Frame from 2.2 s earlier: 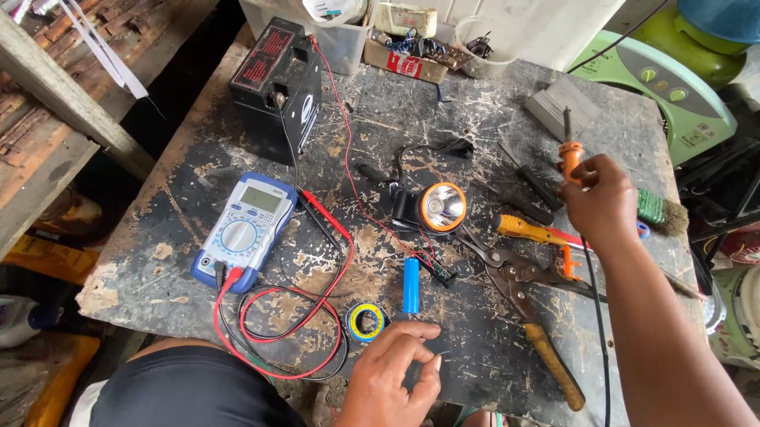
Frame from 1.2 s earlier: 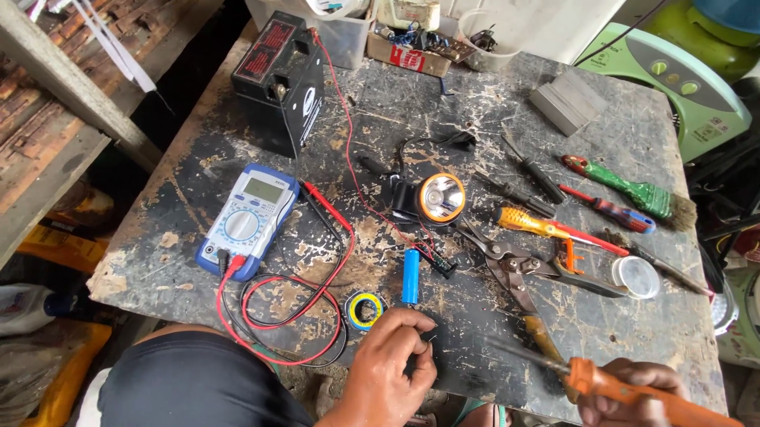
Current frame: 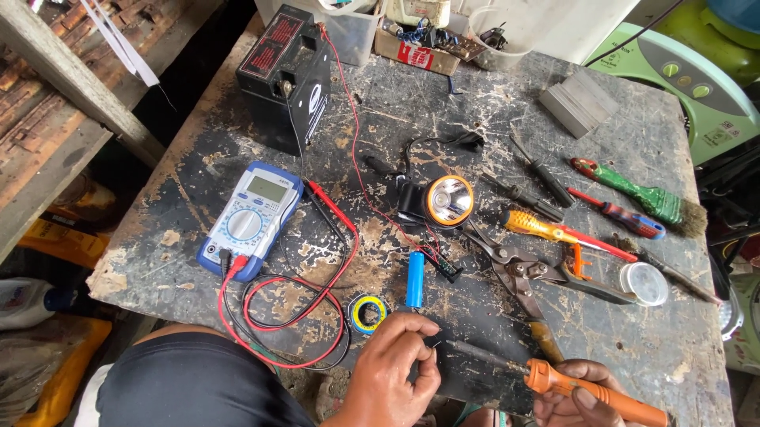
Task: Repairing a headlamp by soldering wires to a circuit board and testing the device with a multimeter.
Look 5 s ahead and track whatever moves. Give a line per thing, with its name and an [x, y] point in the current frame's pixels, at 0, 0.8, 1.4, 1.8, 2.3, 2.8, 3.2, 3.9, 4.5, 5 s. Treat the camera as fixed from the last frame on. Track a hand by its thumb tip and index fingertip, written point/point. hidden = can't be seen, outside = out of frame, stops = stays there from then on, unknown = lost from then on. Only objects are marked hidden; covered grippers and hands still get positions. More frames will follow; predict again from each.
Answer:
right hand: [581, 388]/[568, 371] [567, 379]/[557, 365] [568, 381]/[555, 366] [565, 379]/[552, 364] [567, 381]/[553, 365] [567, 380]/[553, 366] [569, 380]/[554, 367] [568, 382]/[554, 367] [568, 383]/[557, 368] [572, 384]/[560, 369]

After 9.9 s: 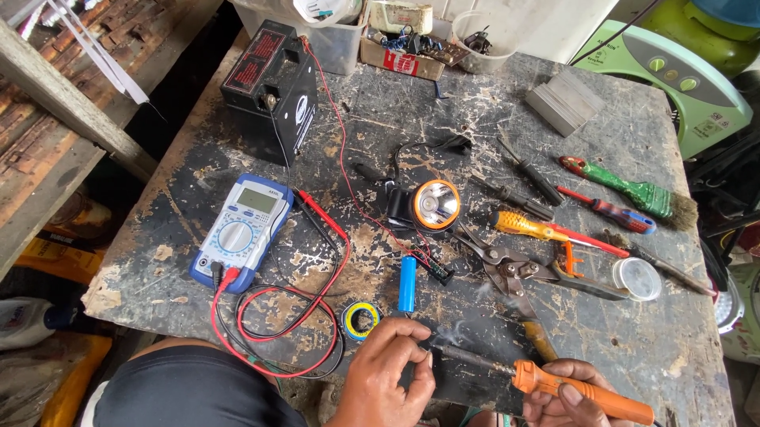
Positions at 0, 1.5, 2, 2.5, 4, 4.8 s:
orange soldering iron: [537, 380] [536, 379] [535, 380] [535, 381] [637, 361] [585, 151]
left hand: [423, 358]/[420, 363] [422, 359]/[420, 364] [419, 361]/[419, 365] [420, 361]/[418, 365] [432, 362]/[427, 365] [429, 335]/[432, 307]
right hand: [565, 383]/[556, 368] [566, 382]/[552, 370] [566, 385]/[552, 371] [566, 382]/[552, 371] [666, 387]/[653, 359] [601, 199]/[567, 155]

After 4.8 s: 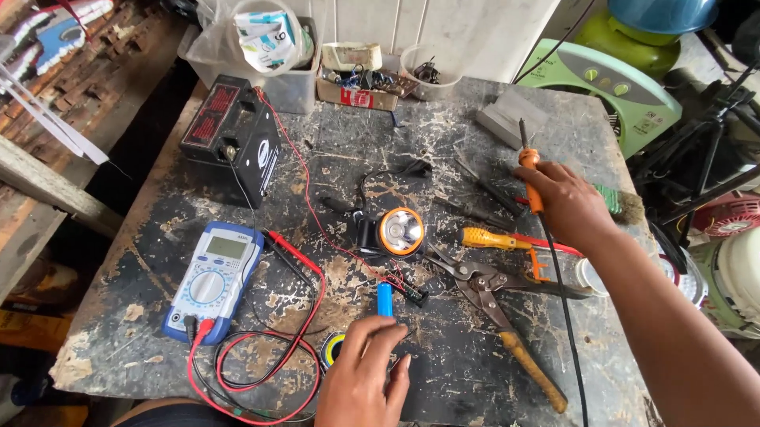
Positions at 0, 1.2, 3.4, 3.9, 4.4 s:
tin snips with yellow and black handles: [482, 293] [593, 242] hidden [507, 404] [491, 306]
left hand: [407, 360]/[406, 332] [405, 348]/[409, 339] [411, 356]/[412, 355] [412, 353]/[413, 354] [404, 348]/[402, 348]
right hand: [552, 207]/[517, 170] [601, 279]/[551, 223] unknown

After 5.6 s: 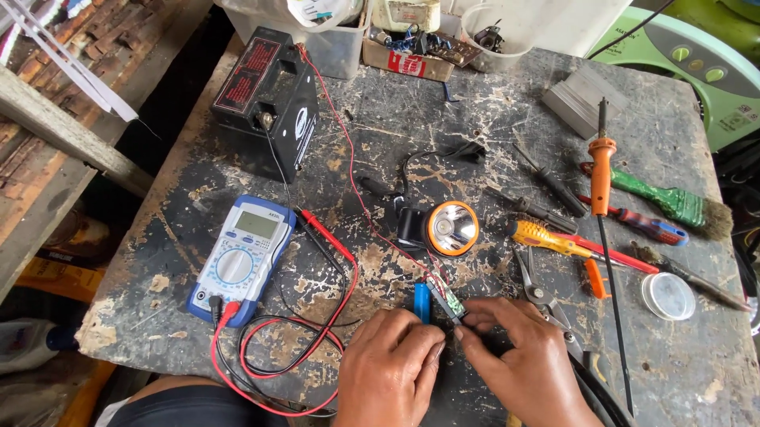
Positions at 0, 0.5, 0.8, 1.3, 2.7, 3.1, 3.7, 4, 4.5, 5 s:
orange soldering iron: [602, 157] [602, 157] [602, 157] [602, 157] [722, 154] [728, 280] [575, 378] [569, 381] stops
blue cylindrical battery: [422, 305] [426, 294] [427, 291] [425, 303] [421, 302] [406, 296] [415, 299] [416, 296] [421, 305] [414, 285]
left hand: [444, 338]/[439, 338] [450, 335]/[446, 338] [450, 329]/[444, 337] [445, 352]/[439, 343] [431, 332]/[434, 320] [424, 323]/[423, 317] [439, 327]/[437, 325] [438, 325]/[438, 326] [439, 318]/[440, 318] [446, 319]/[445, 313]
right hand: [464, 332]/[467, 306] [463, 332]/[464, 309] [461, 332]/[465, 313] [463, 335]/[466, 305] [696, 189]/[711, 163] [743, 330]/[703, 304] [599, 403]/[597, 373] [587, 423]/[586, 378] outside/[584, 378] [582, 424]/[587, 379]

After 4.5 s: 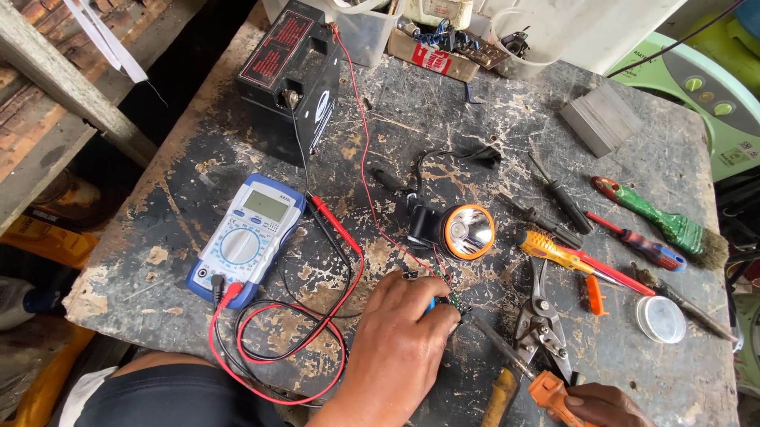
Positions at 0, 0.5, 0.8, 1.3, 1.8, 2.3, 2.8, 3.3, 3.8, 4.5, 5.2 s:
orange soldering iron: [552, 394] [552, 393] [548, 392] [539, 387] [537, 387] [539, 392] [534, 390] [586, 368] [581, 306] [551, 301] [545, 300]
blue cylindrical battery: [430, 305] [423, 284] [425, 284] [425, 284] [430, 304] [432, 306] [433, 308] [435, 310] [435, 310] [433, 301] [430, 288]
left hand: [448, 321]/[449, 320] [453, 322]/[453, 316] [449, 316]/[447, 319] [452, 316]/[450, 316] [449, 317]/[450, 319] [451, 319]/[447, 317] [450, 316]/[445, 321] [456, 330]/[445, 306] [451, 351]/[446, 340] [452, 337]/[450, 333] [457, 333]/[451, 331]
right hand: outside/[571, 389] outside/[573, 390] outside/[568, 389] outside/[553, 384] outside/[550, 387] outside/[554, 394] outside/[545, 392] [578, 415]/[582, 384] [490, 358]/[531, 320] [479, 355]/[509, 312] [481, 352]/[507, 310]

